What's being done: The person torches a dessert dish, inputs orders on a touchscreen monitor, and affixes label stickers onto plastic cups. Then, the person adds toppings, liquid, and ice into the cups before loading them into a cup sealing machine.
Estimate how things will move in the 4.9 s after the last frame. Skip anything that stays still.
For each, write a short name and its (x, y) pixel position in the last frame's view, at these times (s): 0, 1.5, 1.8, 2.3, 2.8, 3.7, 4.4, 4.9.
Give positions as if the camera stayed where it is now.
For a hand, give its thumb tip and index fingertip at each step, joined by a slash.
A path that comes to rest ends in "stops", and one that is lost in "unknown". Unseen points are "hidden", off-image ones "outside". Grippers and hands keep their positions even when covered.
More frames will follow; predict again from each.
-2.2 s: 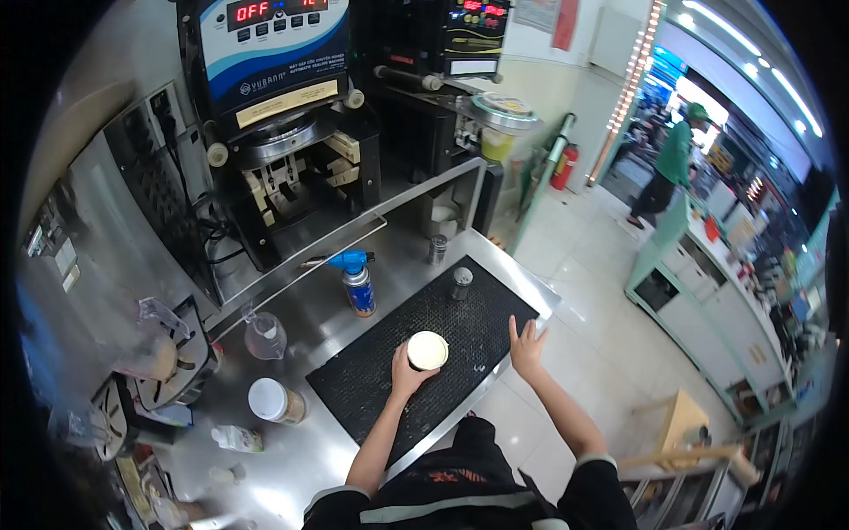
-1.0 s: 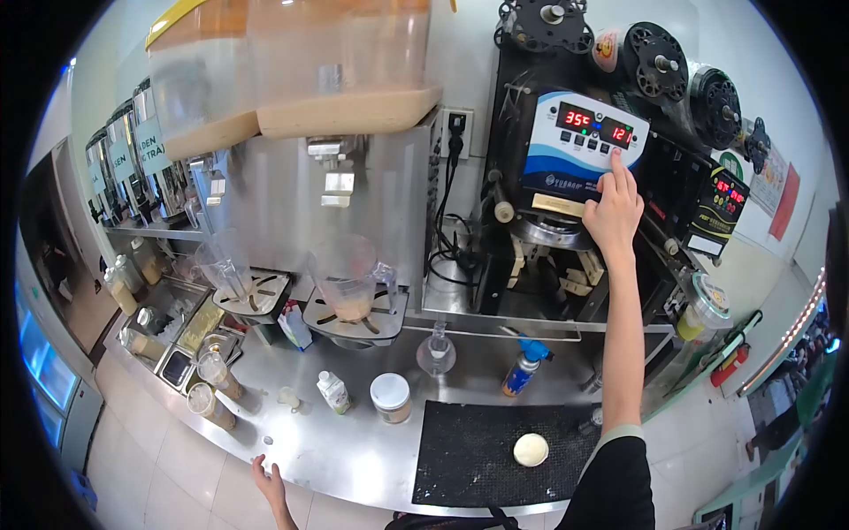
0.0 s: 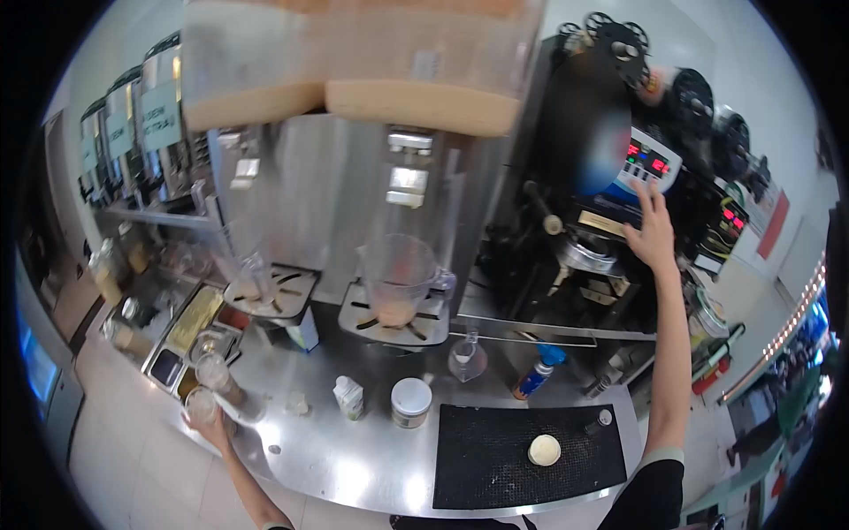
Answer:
plastic cup of iced milk tea: (207, 411) (406, 480) (411, 481) (416, 482) (431, 480) (447, 474) stops
left hand: (217, 404)/(184, 409) (405, 480)/(346, 473) (405, 480)/(347, 473) (404, 479)/(348, 473) (408, 478)/(354, 473) (394, 491)/(343, 479) (689, 497)/(724, 456) (731, 504)/(758, 462)
right hand: (633, 227)/(638, 181) (631, 212)/(639, 174) stops

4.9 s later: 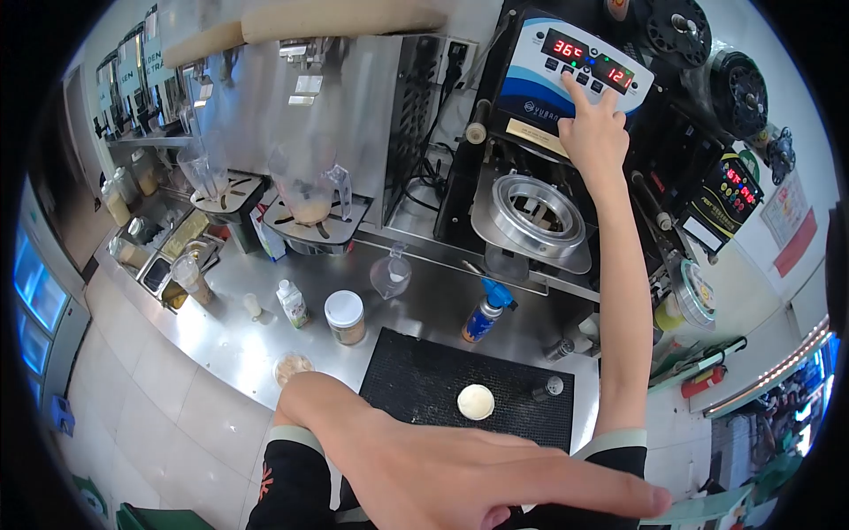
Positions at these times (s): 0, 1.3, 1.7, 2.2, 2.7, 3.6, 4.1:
plastic cup of iced milk tea: (293, 368) (293, 368) (293, 368) (297, 379) (313, 367) (553, 148) (533, 213)
left hand: outside outside (360, 396)/(363, 358) (298, 407)/(278, 365) (330, 383)/(311, 355) (583, 152)/(558, 102) (551, 230)/(524, 183)
right hand: (569, 122)/(568, 79) (573, 123)/(569, 77) (573, 125)/(569, 77) (575, 122)/(571, 77) (581, 117)/(576, 78) (588, 120)/(591, 83) (585, 119)/(589, 82)

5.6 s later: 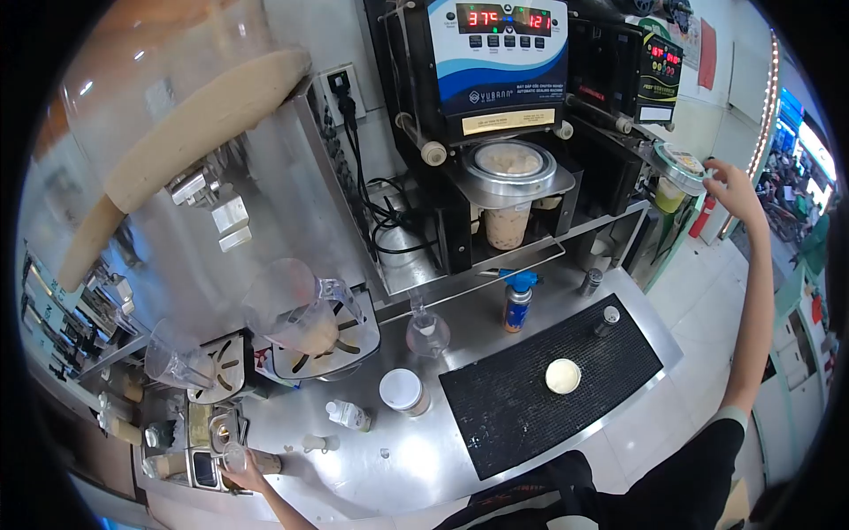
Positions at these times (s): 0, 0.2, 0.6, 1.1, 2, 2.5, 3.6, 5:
plastic cup of iced milk tea: (252, 461) (263, 474) (404, 499) (684, 119) (652, 169) (652, 168) (652, 168) hidden
sealed cup of green drink: (677, 179) (675, 179) (672, 178) (739, 141) (634, 328) stops
metal shaker with large holes: (608, 319) (608, 319) (608, 319) (608, 319) (608, 319) hidden (587, 344) (586, 331)
left hand: (244, 452)/(215, 464) (263, 472)/(221, 475) (399, 518)/(277, 522) (757, 104)/(701, 36) (706, 167)/(668, 120) (669, 335)/(669, 306) outside unknown
right hand: (708, 180)/(710, 160) (685, 158)/(707, 146) (671, 162)/(668, 143) (765, 155)/(749, 109) (647, 338)/(636, 309) (668, 275)/(638, 285) (586, 360)/(587, 340) (609, 278)/(586, 280)

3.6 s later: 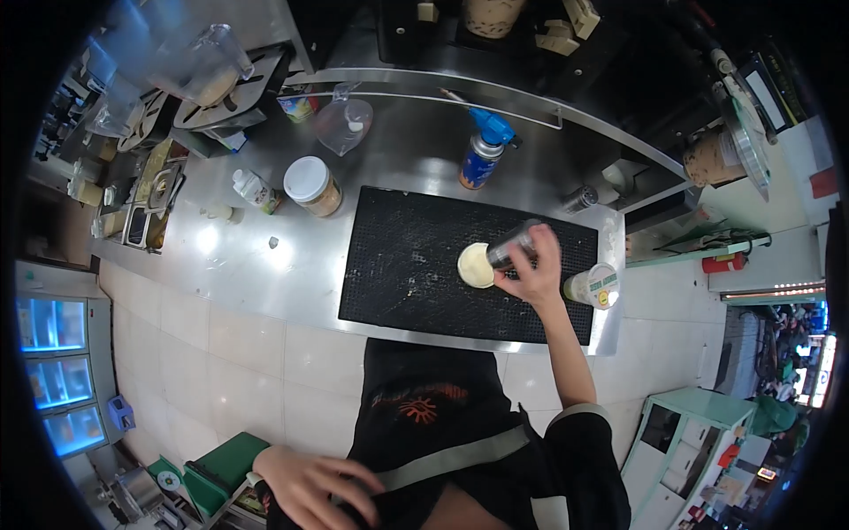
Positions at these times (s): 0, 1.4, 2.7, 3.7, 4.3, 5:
metal shaker with large holes: (513, 246) (536, 241) stops
steel sugar shaker: (578, 200) (566, 200) (507, 253) (535, 249) (538, 187) (547, 187)
right hand: (505, 266)/(515, 241) (596, 201)/(569, 182) (490, 270)/(505, 254) (509, 263)/(525, 243) (544, 171)/(540, 176) (633, 182)/(626, 186)

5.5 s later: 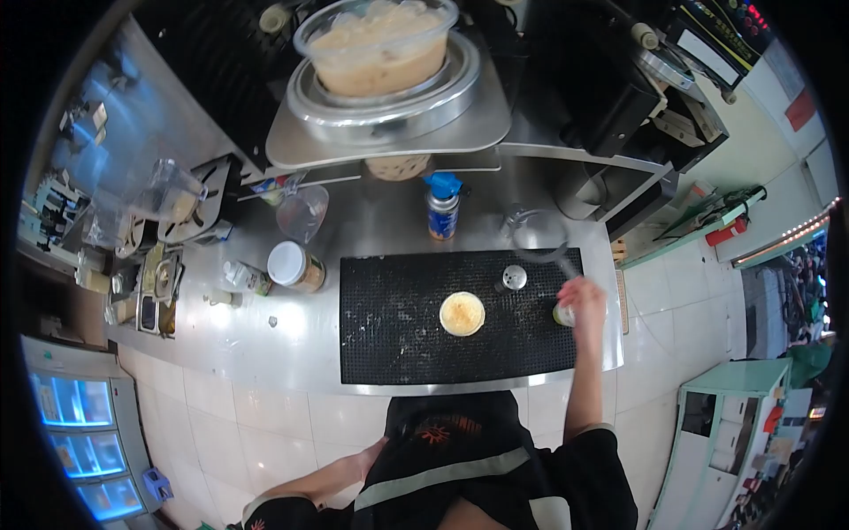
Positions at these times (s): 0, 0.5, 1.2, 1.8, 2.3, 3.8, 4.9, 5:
metal ring with handle: (541, 236) (469, 315) stops
blue butane torch: (443, 207) (443, 207) (443, 207) (443, 207) (443, 207) (532, 386) stops
right hand: (580, 279)/(568, 285) (498, 351)/(489, 356) (504, 342)/(492, 352) (492, 344)/(490, 351) (457, 227)/(474, 199) (504, 381)/(499, 366) (512, 376)/(510, 362) (511, 376)/(509, 362)

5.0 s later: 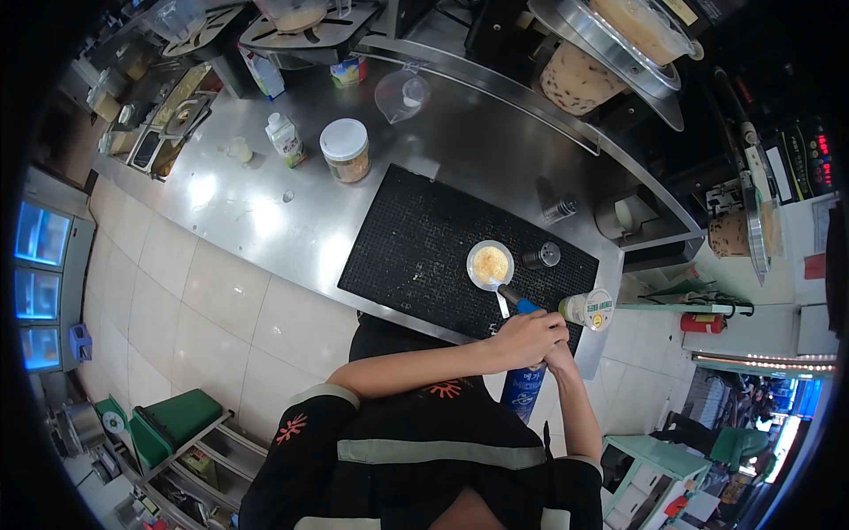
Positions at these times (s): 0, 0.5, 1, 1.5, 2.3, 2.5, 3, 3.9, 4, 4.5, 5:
metal ring with handle: (491, 269) (491, 269) (491, 269) (491, 269) (491, 269) (491, 269) (491, 269) (638, 240) (642, 229) hidden hidden
blue butane torch: (527, 359) (529, 359) (526, 358) (523, 351) (533, 360) (532, 375) (546, 304) (496, 154) stops
left hand: (544, 351)/(558, 338) (548, 345)/(555, 334) (544, 342)/(550, 330) (535, 344)/(546, 326) (540, 354)/(554, 343) (521, 373)/(532, 378) (539, 353)/(528, 262) (513, 171)/(484, 133) (512, 173)/(485, 135) (361, 299)/(361, 292) (332, 383)/(334, 376)
right hand: (526, 339)/(529, 325) (527, 336)/(530, 324) (525, 334)/(530, 313) (518, 328)/(523, 310) (528, 338)/(534, 322) (515, 368)/(520, 341) (541, 297)/(555, 274) (648, 269)/(637, 271) (650, 253)/(639, 255) (636, 235)/(626, 241) (476, 375)/(473, 373)

